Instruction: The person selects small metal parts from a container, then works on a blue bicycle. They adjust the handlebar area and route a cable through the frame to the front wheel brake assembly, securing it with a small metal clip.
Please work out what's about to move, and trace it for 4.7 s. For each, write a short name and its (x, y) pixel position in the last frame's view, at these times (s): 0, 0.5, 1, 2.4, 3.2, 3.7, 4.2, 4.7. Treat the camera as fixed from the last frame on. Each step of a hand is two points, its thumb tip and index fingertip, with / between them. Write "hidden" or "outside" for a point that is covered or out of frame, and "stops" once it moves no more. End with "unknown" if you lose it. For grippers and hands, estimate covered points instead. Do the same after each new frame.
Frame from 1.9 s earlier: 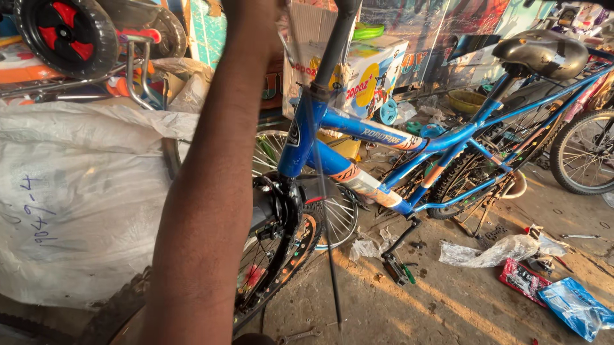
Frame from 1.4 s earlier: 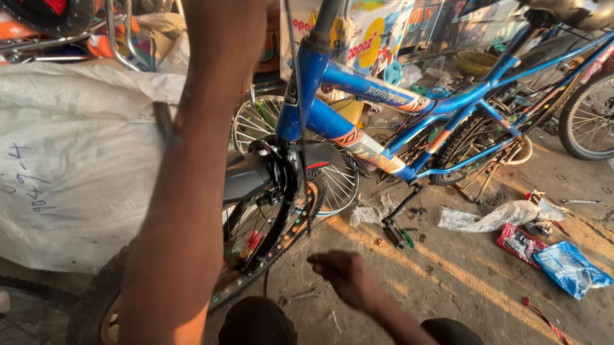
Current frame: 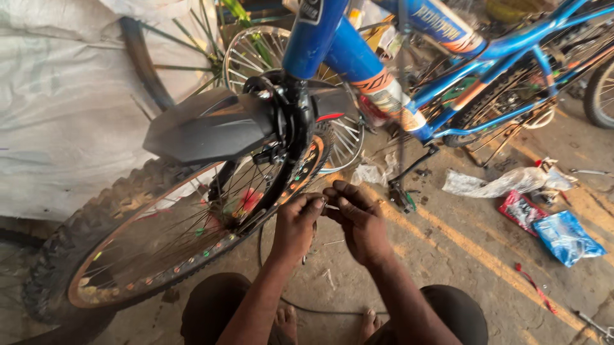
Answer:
small metal cable clamp bolt: (327, 205) (314, 213) (320, 208) (324, 213) (331, 212) (330, 211) (337, 212) hidden
small silver spanner: (306, 255) (300, 258) (295, 251) hidden hidden (320, 259) (321, 259) (314, 245)
left hand: (320, 201)/(326, 201) (310, 206)/(313, 212) (313, 206)/(317, 215) (317, 202)/(316, 213) (325, 207)/(329, 212) (324, 205)/(331, 216) (330, 209)/(339, 215) (308, 203)/(318, 205)
right hand: (341, 199)/(333, 185) (316, 217)/(314, 209) (324, 213)/(320, 209) (332, 211)/(328, 207) (327, 217)/(331, 206) (332, 216)/(334, 207) (338, 218)/(338, 208) (379, 197)/(362, 200)

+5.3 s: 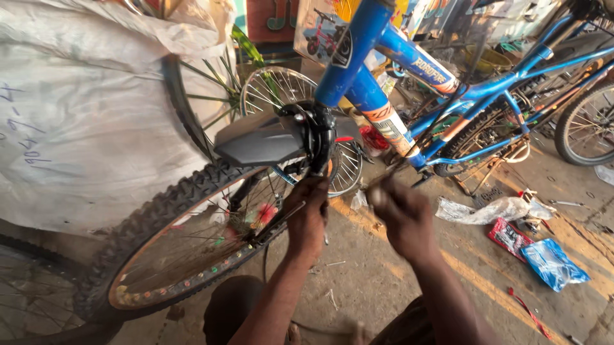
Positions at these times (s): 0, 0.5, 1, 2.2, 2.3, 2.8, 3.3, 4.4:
black brake cable: (443, 107) (443, 21) (439, 21) (371, 28) (372, 31) (383, 62) (365, 77) (358, 74)
small silver spanner: (324, 236) hidden hidden hidden hidden hidden (312, 252) hidden
left hand: (324, 186)/(328, 182) (338, 147)/(320, 130) (335, 117)/(335, 107) (330, 160)/(326, 157) (329, 161)/(327, 159) (310, 189)/(317, 188) (302, 200)/(321, 197) (327, 179)/(318, 163)
right hand: (377, 189)/(372, 195) (376, 38)/(369, 48) (369, 42)/(364, 47) (342, 65)/(340, 82) (344, 72)/(341, 88) (333, 178)/(324, 189) (323, 220)/(316, 204) (347, 186)/(348, 181)

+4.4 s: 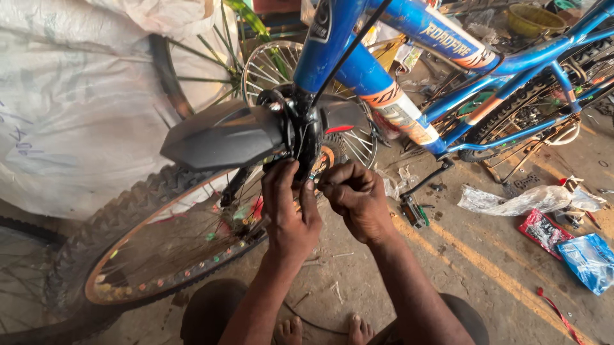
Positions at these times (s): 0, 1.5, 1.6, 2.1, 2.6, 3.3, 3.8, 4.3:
black brake cable: (351, 50) (363, 48) (363, 49) (365, 49) (364, 50) (364, 37) (376, 37) (385, 49)
small metal cable clamp bolt: (319, 186) (317, 174) (317, 173) (317, 173) (315, 167) (301, 153) (302, 153) (298, 150)
left hand: (305, 185)/(292, 167) (313, 162)/(311, 149) (313, 162)/(311, 149) (313, 162)/(311, 150) (305, 164)/(307, 150) (294, 181)/(244, 154) (286, 163)/(262, 139) (273, 160)/(259, 146)
right hand: (333, 192)/(335, 187) (321, 178)/(319, 167) (321, 178)/(317, 167) (320, 178)/(318, 167) (319, 173)/(321, 164) (305, 155)/(310, 148) (309, 155)/(311, 145) (302, 156)/(303, 148)

